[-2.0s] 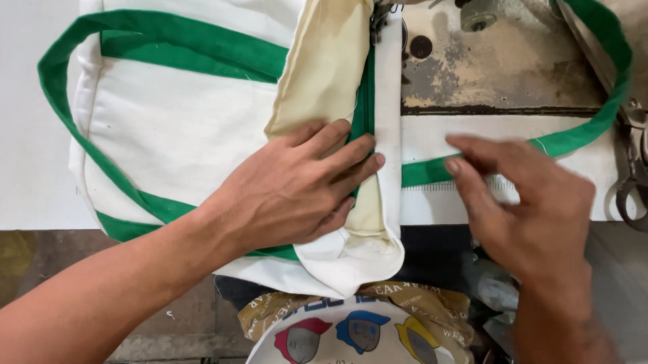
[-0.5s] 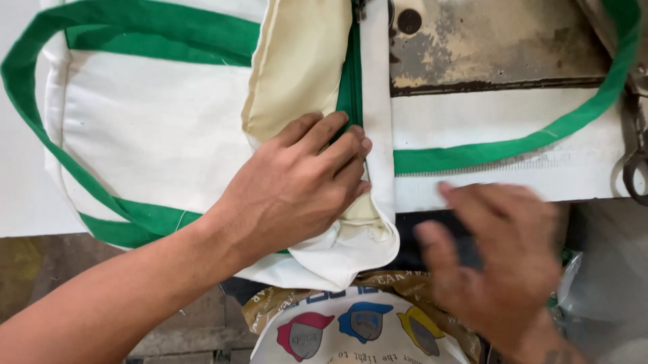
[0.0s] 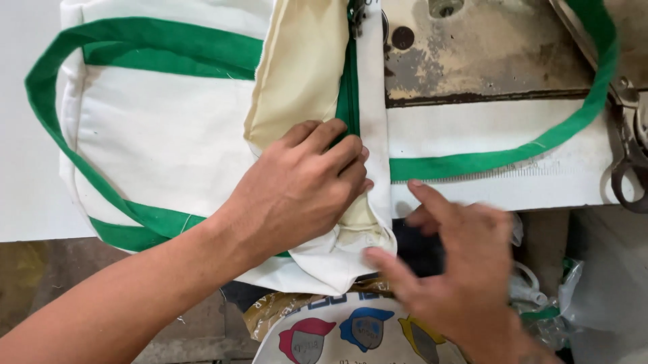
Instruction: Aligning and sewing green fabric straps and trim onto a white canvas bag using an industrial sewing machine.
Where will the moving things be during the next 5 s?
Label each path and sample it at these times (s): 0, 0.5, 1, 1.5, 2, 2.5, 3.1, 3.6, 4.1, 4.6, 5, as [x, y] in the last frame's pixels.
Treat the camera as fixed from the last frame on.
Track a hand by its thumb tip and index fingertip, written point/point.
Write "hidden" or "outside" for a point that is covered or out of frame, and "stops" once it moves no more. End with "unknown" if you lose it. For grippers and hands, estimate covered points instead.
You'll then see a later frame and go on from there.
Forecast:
white canvas bag with green straps: [228, 136] [228, 133] [227, 132] [226, 134] [225, 133] [213, 96] [203, 55] [210, 74] [221, 52] [223, 61] [221, 55]
left hand: [369, 181]/[352, 163] [356, 186]/[360, 153] [354, 188]/[360, 154] [350, 194]/[350, 159] [348, 199]/[361, 152] [340, 172]/[355, 126] [333, 134]/[350, 87] [364, 218]/[358, 216] [344, 128]/[357, 82] [342, 109]/[338, 106] [344, 115]/[356, 95]
right hand: [376, 243]/[412, 190] [369, 232]/[369, 217] [371, 232]/[372, 204] [369, 202]/[367, 145] [369, 201]/[364, 147] [369, 177]/[362, 117] [368, 142]/[360, 85] [368, 126]/[362, 78] [366, 131]/[359, 68] [355, 168]/[400, 153] [373, 178]/[383, 162]

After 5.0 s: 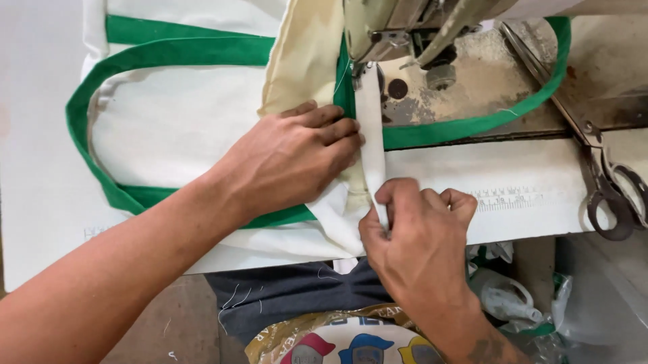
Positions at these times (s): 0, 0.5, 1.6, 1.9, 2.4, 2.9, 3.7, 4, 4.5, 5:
white canvas bag with green straps: [238, 111] [236, 114] [223, 86] [220, 78] [218, 58] [213, 97] [217, 94] [212, 102] stops
left hand: [350, 161]/[360, 142] [351, 170]/[366, 139] [339, 115]/[350, 100] [349, 90]/[356, 45] [345, 83]/[352, 45] [378, 288]/[372, 303] [349, 172]/[359, 125] [354, 170]/[350, 145] [354, 160]/[365, 128] [348, 161]/[352, 125]
right hand: [378, 215]/[386, 201] [370, 180]/[368, 139] [377, 143]/[366, 111] [380, 137]/[368, 106] [375, 123]/[371, 94] [427, 127]/[430, 129] [371, 189]/[374, 157] [369, 187]/[371, 152] [388, 194]/[373, 154] [375, 183]/[371, 150]

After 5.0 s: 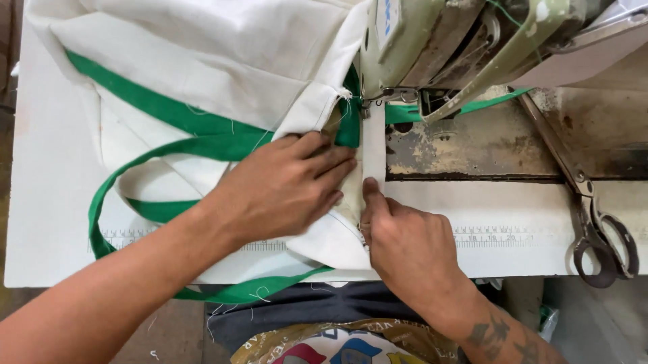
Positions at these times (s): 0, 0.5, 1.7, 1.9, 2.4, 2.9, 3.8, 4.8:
white canvas bag with green straps: [223, 121] [222, 119] [223, 115] [218, 111] [219, 100] [207, 75] [190, 144] [197, 141]
left hand: [348, 194]/[354, 159] [352, 197]/[369, 165] [346, 190]/[367, 158] [341, 195]/[363, 161] [336, 175]/[363, 141] [319, 184]/[315, 149] [371, 332]/[288, 242] [325, 151]/[343, 144]
right hand: [372, 212]/[370, 180] [371, 208]/[371, 180] [369, 204]/[370, 158] [366, 203]/[366, 161] [369, 190]/[367, 143] [375, 180]/[376, 132] [383, 229]/[393, 218] [368, 252]/[374, 239]

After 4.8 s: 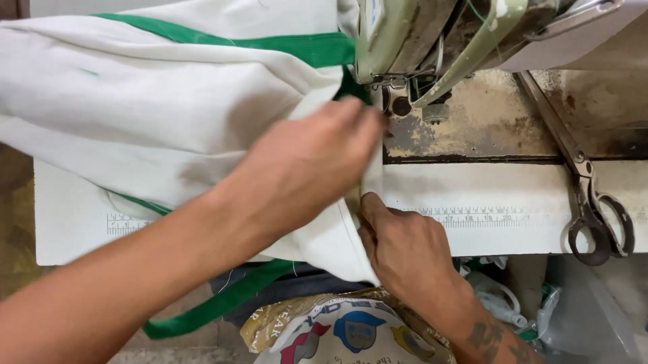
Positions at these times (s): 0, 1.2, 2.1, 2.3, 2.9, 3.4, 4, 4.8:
white canvas bag with green straps: [202, 126] [197, 110] [206, 113] [204, 108] [204, 108] [202, 84] [198, 128] [228, 117]
left hand: [324, 135]/[341, 127] [332, 121]/[336, 83] [351, 147]/[360, 122] [346, 142]/[356, 106] [348, 84]/[358, 34] [367, 142]/[355, 78] [362, 261]/[363, 246] [263, 306]/[245, 138]
right hand: [367, 230]/[373, 218] [368, 196]/[366, 163] [370, 194]/[369, 168] [366, 194]/[366, 171] [366, 192]/[358, 167] [367, 176]/[363, 156] [389, 176]/[402, 156] [367, 200]/[363, 207]

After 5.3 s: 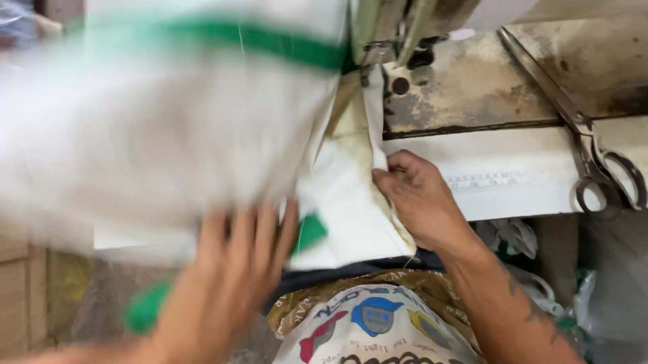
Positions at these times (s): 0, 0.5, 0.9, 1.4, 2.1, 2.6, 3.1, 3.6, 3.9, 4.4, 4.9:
white canvas bag with green straps: [208, 136] [269, 152] [269, 147] [263, 156] [250, 137] [252, 140] [247, 130] [247, 134] [245, 119] [239, 104] [236, 87]
left hand: [246, 225]/[292, 191] [355, 199]/[350, 144] [358, 184]/[373, 147] [369, 173]/[377, 147] [357, 165]/[374, 126] [355, 166]/[369, 136] [354, 168]/[371, 137] [350, 172]/[372, 134] [348, 162]/[367, 125] [346, 144]/[365, 108] [344, 127]/[365, 92]
right hand: [375, 174]/[371, 174] [397, 199]/[411, 197] [391, 199]/[403, 182] [389, 198]/[397, 196] [375, 164]/[376, 128] [375, 167]/[373, 125] [374, 164]/[373, 130] [376, 164]/[371, 130] [377, 159]/[372, 125] [377, 141]/[371, 102] [378, 130]/[374, 88]

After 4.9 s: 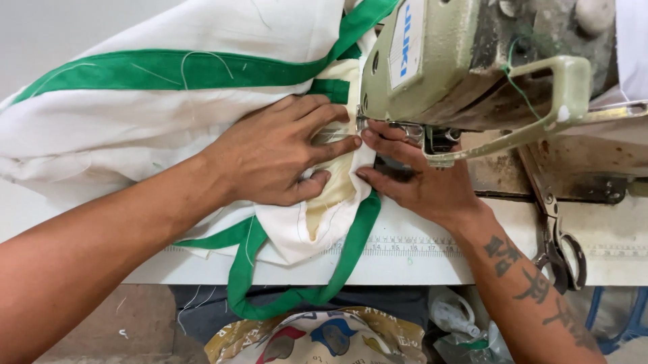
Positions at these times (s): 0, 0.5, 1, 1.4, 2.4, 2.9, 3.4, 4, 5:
white canvas bag with green straps: [202, 106] [198, 113] [197, 115] [223, 220] [245, 220] [238, 228] [244, 260] [236, 251] [211, 203]
left hand: [331, 176]/[359, 139] [319, 270]/[317, 199] [244, 257]/[293, 160] [306, 312]/[317, 299] [289, 168]/[252, 73] [264, 115]/[260, 142] [280, 140]/[250, 167] outside [270, 193]/[306, 127]
right hand: [363, 176]/[367, 135] [373, 164]/[381, 135] [411, 239]/[412, 219] [433, 253]/[460, 190] [348, 248]/[354, 193] [302, 175]/[334, 137] outside/[95, 268] [348, 174]/[341, 162] [331, 291]/[370, 254]

